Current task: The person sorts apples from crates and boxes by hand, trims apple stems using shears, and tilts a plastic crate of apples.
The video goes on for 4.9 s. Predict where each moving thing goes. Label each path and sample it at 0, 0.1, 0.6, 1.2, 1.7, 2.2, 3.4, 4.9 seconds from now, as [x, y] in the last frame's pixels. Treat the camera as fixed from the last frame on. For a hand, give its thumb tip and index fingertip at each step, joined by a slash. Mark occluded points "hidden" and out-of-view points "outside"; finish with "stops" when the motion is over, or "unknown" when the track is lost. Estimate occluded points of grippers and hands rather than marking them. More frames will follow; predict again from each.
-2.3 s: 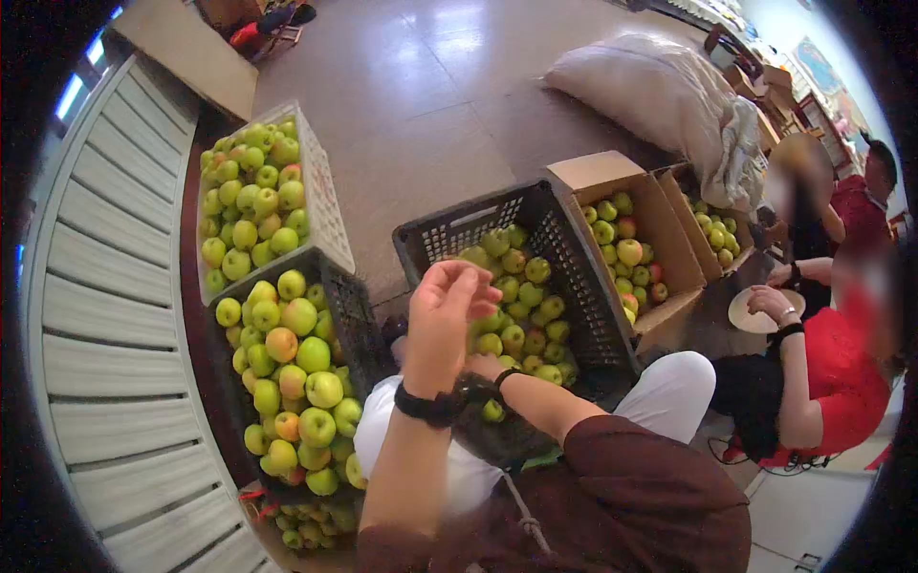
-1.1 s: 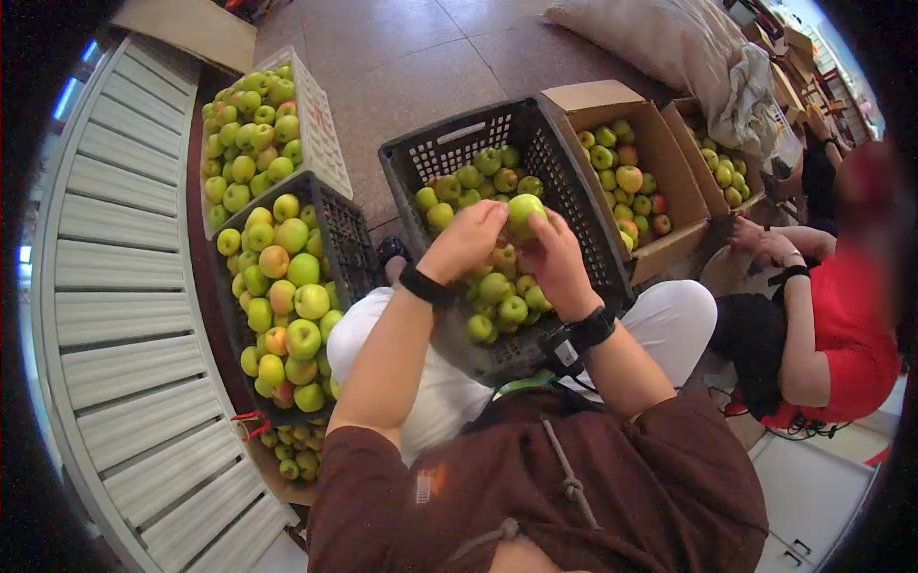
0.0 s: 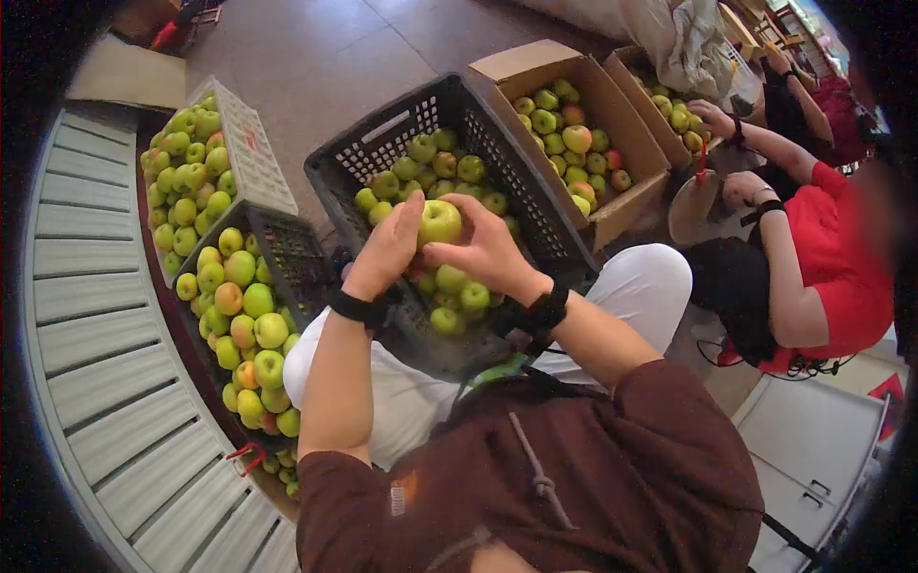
yellow-green apple: [438, 223] [450, 207] [589, 152] [600, 191] hidden hidden hidden hidden
yellow-green apple: [498, 279] [498, 279] [498, 279] [498, 279] [498, 279] [493, 280] [483, 253] [430, 207]
left hand: [420, 197]/[426, 217] [416, 198]/[424, 221] [410, 193]/[418, 207] [423, 171]/[432, 185] [433, 162]/[440, 171] [375, 145]/[390, 171] [456, 257]/[464, 224] [411, 196]/[423, 197]
right hand: [429, 250]/[444, 200] [445, 227]/[460, 186] [578, 157]/[599, 142] [606, 196]/[600, 185] [569, 123]/[570, 113] [491, 284]/[488, 271] [490, 206]/[439, 236] [442, 225]/[440, 214]

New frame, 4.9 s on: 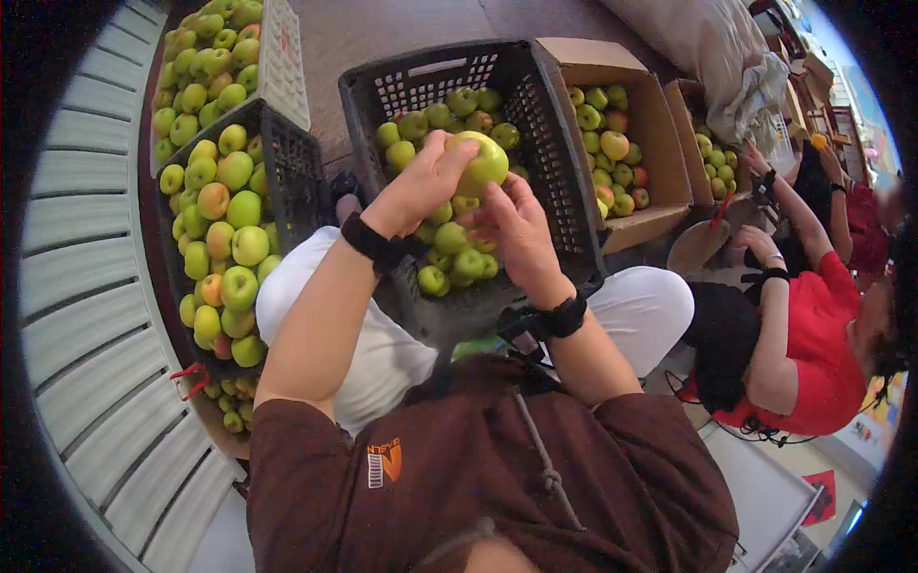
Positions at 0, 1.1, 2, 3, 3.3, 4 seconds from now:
yellow-green apple: [476, 162] [644, 191] hidden hidden hidden hidden
green apple: [450, 239] [450, 239] [450, 239] hidden hidden [469, 201]
left hand: [467, 144]/[473, 149] [473, 146]/[472, 143] [476, 110]/[477, 129] [422, 105]/[428, 119] [418, 102]/[423, 111] [508, 241]/[515, 192]
right hand: [490, 185]/[484, 173] [634, 184]/[657, 188] [623, 123]/[621, 122] [448, 240]/[444, 224] [436, 217]/[434, 207] [548, 216]/[487, 228]

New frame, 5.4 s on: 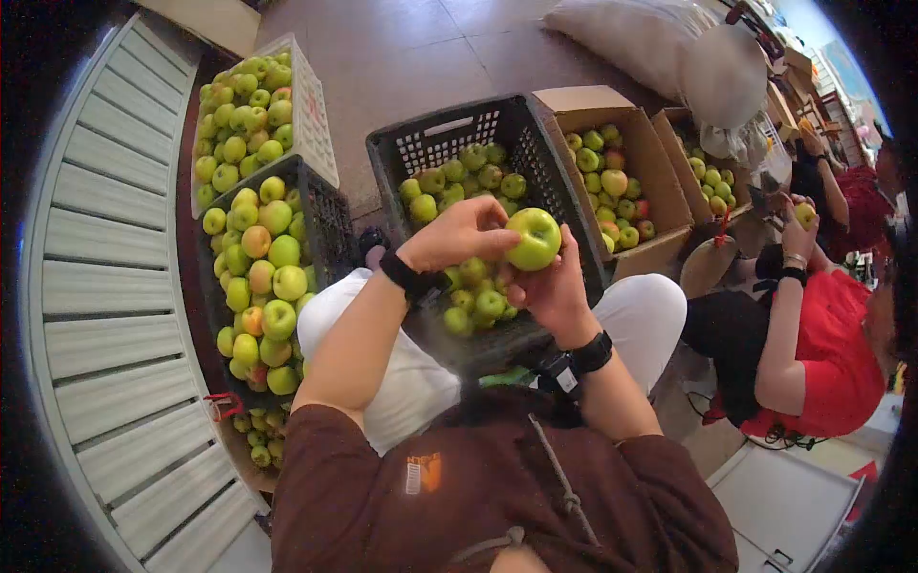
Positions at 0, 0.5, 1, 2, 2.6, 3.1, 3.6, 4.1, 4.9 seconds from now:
green apple: [531, 238] [519, 244] [510, 237] [243, 411] [235, 404] [236, 431] [514, 285] [654, 193] [620, 207]
left hand: [517, 239]/[510, 228] [522, 244]/[511, 235] [515, 230]/[519, 217] [246, 412]/[230, 414] [237, 400]/[224, 405] [247, 445]/[222, 407] [501, 275]/[496, 256] [458, 189]/[454, 182] [484, 189]/[478, 185]
right hand: [566, 224]/[516, 235] [547, 235]/[506, 242] [542, 232]/[511, 223] [494, 285]/[494, 284] [510, 295]/[510, 295] [469, 317]/[469, 297] [496, 311]/[521, 252] [650, 184]/[656, 189] [615, 208]/[628, 205]

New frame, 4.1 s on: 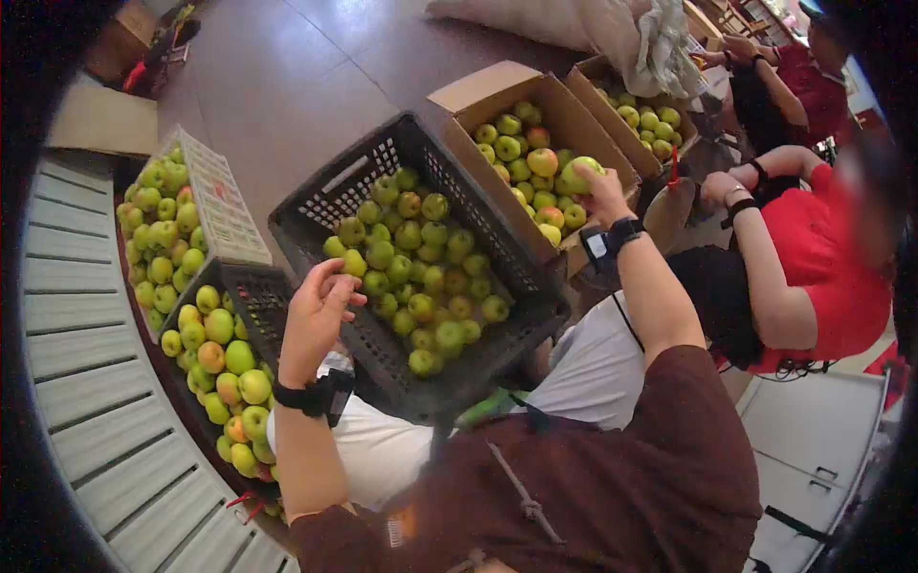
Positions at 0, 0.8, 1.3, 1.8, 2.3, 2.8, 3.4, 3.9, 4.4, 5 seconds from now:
green apple: [582, 175] [555, 189] hidden hidden hidden hidden hidden hidden hidden hidden
bright green apple: [450, 337] [450, 337] [450, 337] [450, 337] [450, 337] [450, 337] [450, 337] [452, 335] [408, 297] [383, 274]
left hand: [345, 278]/[345, 264] [378, 258]/[375, 250] [348, 269]/[353, 263] [322, 210]/[341, 201] [272, 225]/[276, 215] [211, 268]/[224, 269] [217, 265]/[237, 261] [280, 249]/[289, 243] [395, 306]/[387, 261] [363, 257]/[375, 258]
right hand: [574, 167]/[584, 168] [550, 191]/[564, 183] [441, 294]/[441, 283] outside [412, 526]/[436, 521] outside [360, 300]/[358, 293] [447, 342]/[441, 321] [422, 262]/[392, 289] [387, 299]/[395, 243]

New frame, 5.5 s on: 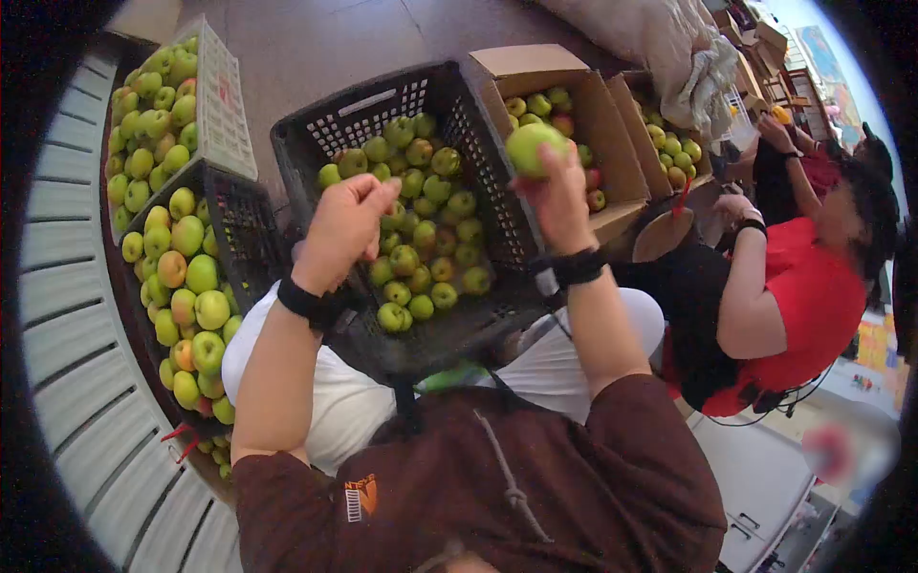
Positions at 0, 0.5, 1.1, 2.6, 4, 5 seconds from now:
bright green apple: [535, 149] [563, 184] [567, 176] hidden hidden hidden
left hand: [396, 182]/[389, 211] [358, 140]/[352, 183] [351, 123]/[345, 165] [203, 142]/[219, 173] [372, 243]/[376, 188] [362, 230]/[347, 185]
right hand: [545, 146]/[536, 141] [551, 184]/[569, 170] [543, 181]/[560, 164] [389, 302]/[383, 297] [398, 216]/[373, 223] [381, 233]/[387, 202]

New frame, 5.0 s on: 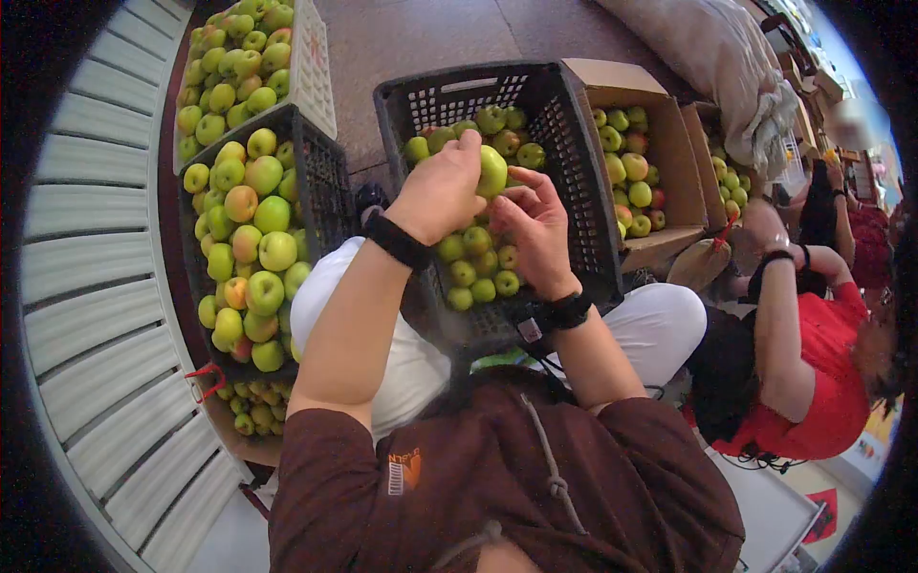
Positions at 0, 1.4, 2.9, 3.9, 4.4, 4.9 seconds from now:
yellow-green apple: [485, 170] [636, 191] hidden hidden hidden hidden
left hand: [476, 194]/[471, 149] [508, 168]/[493, 154] [515, 144]/[494, 161] [515, 207]/[522, 154] [512, 161]/[518, 151] [510, 146]/[515, 174]
right hand: [500, 198]/[507, 172] [632, 183]/[632, 181] [510, 199]/[508, 188] [548, 177]/[498, 185] [521, 206]/[531, 172] [500, 234]/[528, 164]

